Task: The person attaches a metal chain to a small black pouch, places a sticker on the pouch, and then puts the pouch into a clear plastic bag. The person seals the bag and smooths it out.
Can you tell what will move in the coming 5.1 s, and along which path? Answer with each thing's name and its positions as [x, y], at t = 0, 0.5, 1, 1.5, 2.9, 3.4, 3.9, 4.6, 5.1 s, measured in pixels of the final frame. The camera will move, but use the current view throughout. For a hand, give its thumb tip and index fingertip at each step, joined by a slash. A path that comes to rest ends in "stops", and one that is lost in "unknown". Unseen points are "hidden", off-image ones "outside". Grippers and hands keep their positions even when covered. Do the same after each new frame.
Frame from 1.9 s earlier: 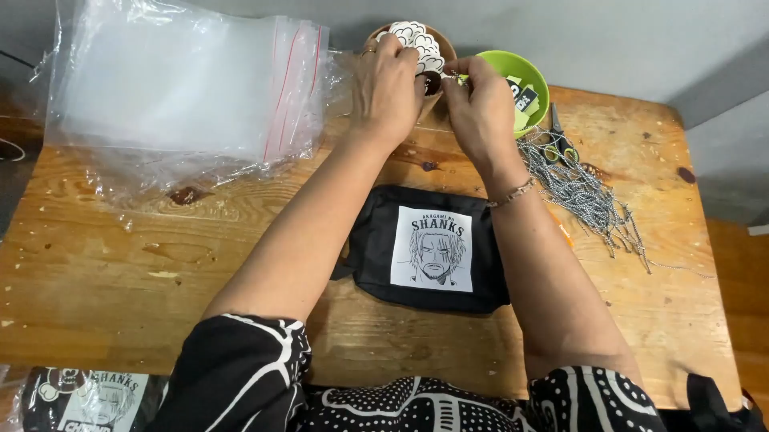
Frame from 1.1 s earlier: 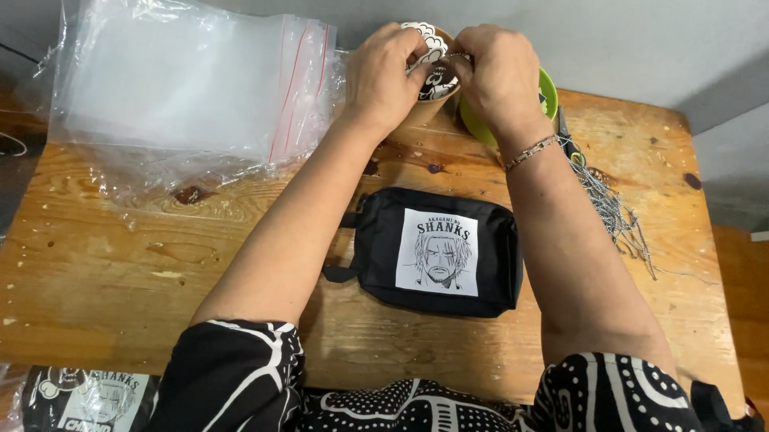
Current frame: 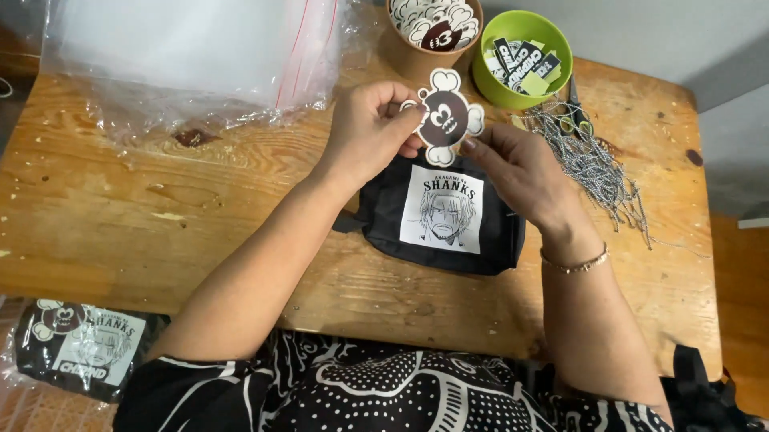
skull-and-crossbones tag: [443, 118] [446, 173] [445, 172] [446, 171] [454, 168] [454, 168] [440, 199] [450, 199] [456, 174]
left hand: [423, 112]/[426, 110] [433, 161]/[443, 146] [437, 165]/[445, 154] [443, 174]/[450, 164] [451, 177]/[454, 169] [451, 173]/[454, 173] [442, 160]/[452, 158] [442, 156]/[445, 164] [428, 147]/[434, 153]
right hand: [462, 146]/[453, 148] [469, 168]/[460, 157] [461, 167]/[464, 165] [459, 169]/[461, 169] [459, 171]/[461, 172] [455, 174]/[465, 168] [441, 180]/[449, 169] [462, 189]/[463, 174] [449, 202]/[450, 193]

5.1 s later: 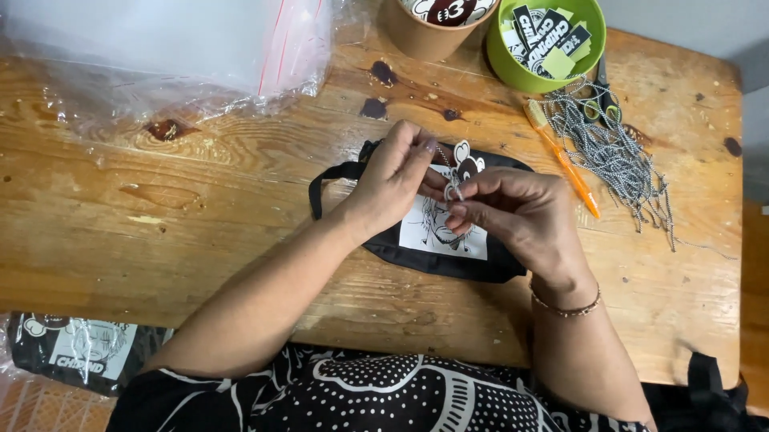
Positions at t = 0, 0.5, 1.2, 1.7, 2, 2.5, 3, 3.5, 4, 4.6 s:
black pouch with white portrait print: [441, 215] [441, 215] [441, 215] [441, 215] [441, 215] [472, 243] [474, 245] [463, 238] stops
skull-and-crossbones tag: [461, 178] [441, 196] [453, 221] [447, 222] [449, 227] [475, 256] [475, 241] [455, 233] stops
short metal ball chain: [446, 162] [446, 167] [453, 176] [452, 175] [453, 179] [474, 219] [447, 199] [425, 182] [426, 177] [430, 170]
left hand: [430, 144]/[437, 150] [421, 144]/[427, 148] [452, 168]/[449, 166] [445, 173]/[442, 175] [446, 173]/[441, 173] [435, 206]/[407, 166] [434, 198]/[423, 165] [411, 173]/[403, 163] [406, 174]/[406, 161] [412, 168]/[412, 153]
right hand: [452, 211]/[454, 201] [467, 183]/[462, 174] [445, 183]/[443, 178] [444, 182]/[444, 180] [442, 192]/[441, 196] [475, 225]/[482, 236] [456, 213]/[463, 227] [430, 192]/[428, 198] [429, 188]/[429, 192] [432, 178]/[432, 184]

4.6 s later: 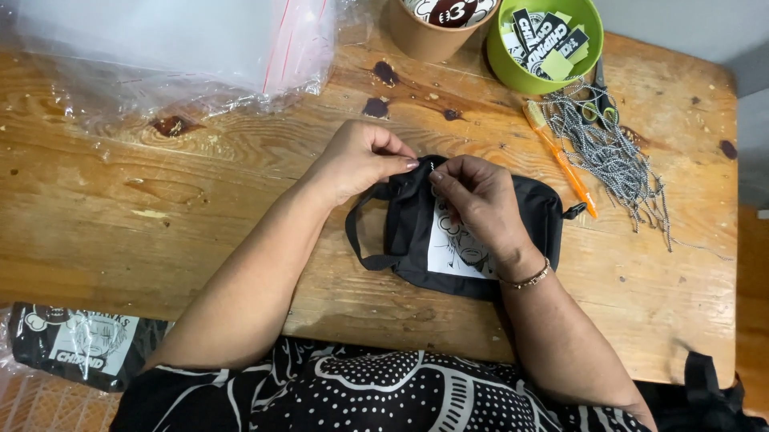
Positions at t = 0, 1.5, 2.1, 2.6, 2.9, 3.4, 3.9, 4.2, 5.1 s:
black pouch with white portrait print: [467, 229] [451, 231] [455, 230] [463, 229] stops
skull-and-crossbones tag: [461, 230] [454, 222] [456, 221] [452, 213] stops
short metal ball chain: [433, 169] [421, 162] [422, 153] [419, 153] [423, 154] [420, 150] [424, 152] [422, 151] [424, 165]
left hand: [414, 167]/[415, 152] [419, 152]/[424, 139] [413, 153]/[423, 146] [412, 152]/[420, 134] [414, 160]/[419, 145] [418, 144]/[422, 133] [424, 143]/[426, 131] [416, 146]/[427, 135] [413, 155]/[413, 156]
right hand: [434, 177]/[434, 183] [429, 173]/[429, 183] [427, 163]/[427, 170] [429, 156]/[427, 160] [428, 164]/[427, 164] [430, 155]/[426, 156] stops

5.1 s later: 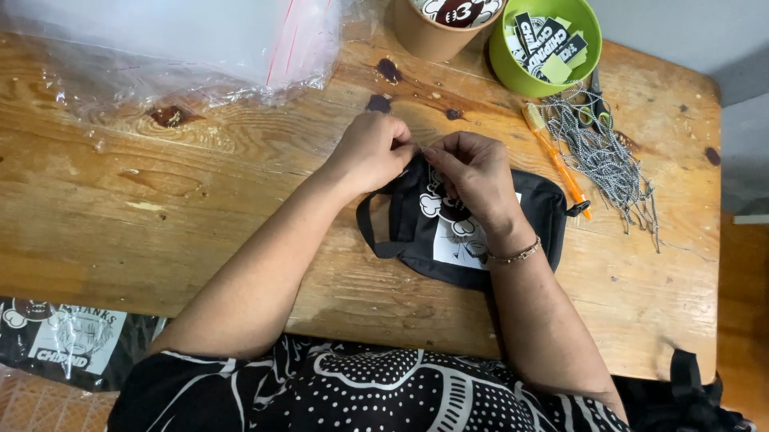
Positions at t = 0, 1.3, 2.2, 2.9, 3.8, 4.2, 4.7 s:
skull-and-crossbones tag: [451, 206] [444, 205] [433, 204] [429, 206] [436, 203] stops
short metal ball chain: [427, 162] [422, 152] [419, 144] stops

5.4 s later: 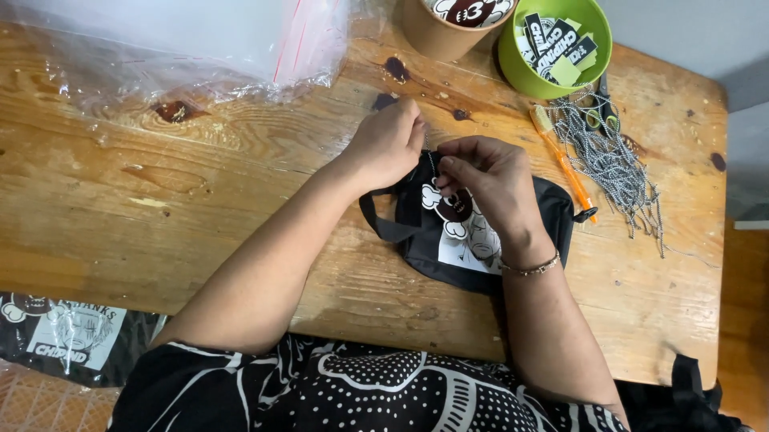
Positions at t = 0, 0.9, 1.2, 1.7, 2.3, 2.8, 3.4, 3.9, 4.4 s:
skull-and-crossbones tag: [453, 205] [454, 189] [447, 196] [442, 197] [442, 195] [438, 196] [441, 195] [440, 190] [434, 195]
short metal ball chain: [431, 158] [445, 140] [441, 139] [439, 146] [442, 133] [441, 136] [438, 142] [436, 148] [436, 154]
left hand: [422, 128]/[415, 133] [446, 159]/[449, 146] [444, 151]/[446, 141] [437, 141]/[443, 136] [432, 126]/[437, 101] [441, 128]/[446, 109] [434, 154]/[434, 131] [436, 159]/[435, 141] [439, 170]/[440, 147]
right hand: [441, 163]/[439, 152] [463, 126]/[453, 120] [470, 127]/[448, 118] [437, 155]/[433, 135] [447, 138]/[443, 143] [432, 145]/[430, 152] [442, 141]/[444, 144] [440, 151]/[443, 146] [452, 143]/[443, 139]

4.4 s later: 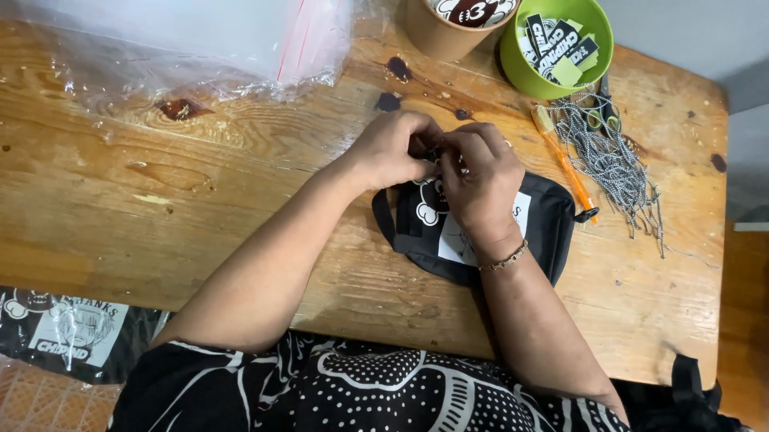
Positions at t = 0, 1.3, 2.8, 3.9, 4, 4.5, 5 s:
short metal ball chain: [437, 154] [439, 137] [434, 135] [442, 147] [442, 148] [432, 141] [430, 147]
left hand: [441, 170]/[442, 147] [439, 133]/[437, 133] [428, 138]/[427, 141] [439, 156]/[440, 153] [437, 159]/[438, 157] [433, 158]/[443, 136] [437, 142]/[440, 140]
right hand: [453, 142]/[445, 138] [444, 140]/[447, 138] [438, 146]/[439, 142] [443, 144]/[445, 141] [443, 146]/[444, 142] [446, 147]/[443, 143] [444, 145]/[432, 147]

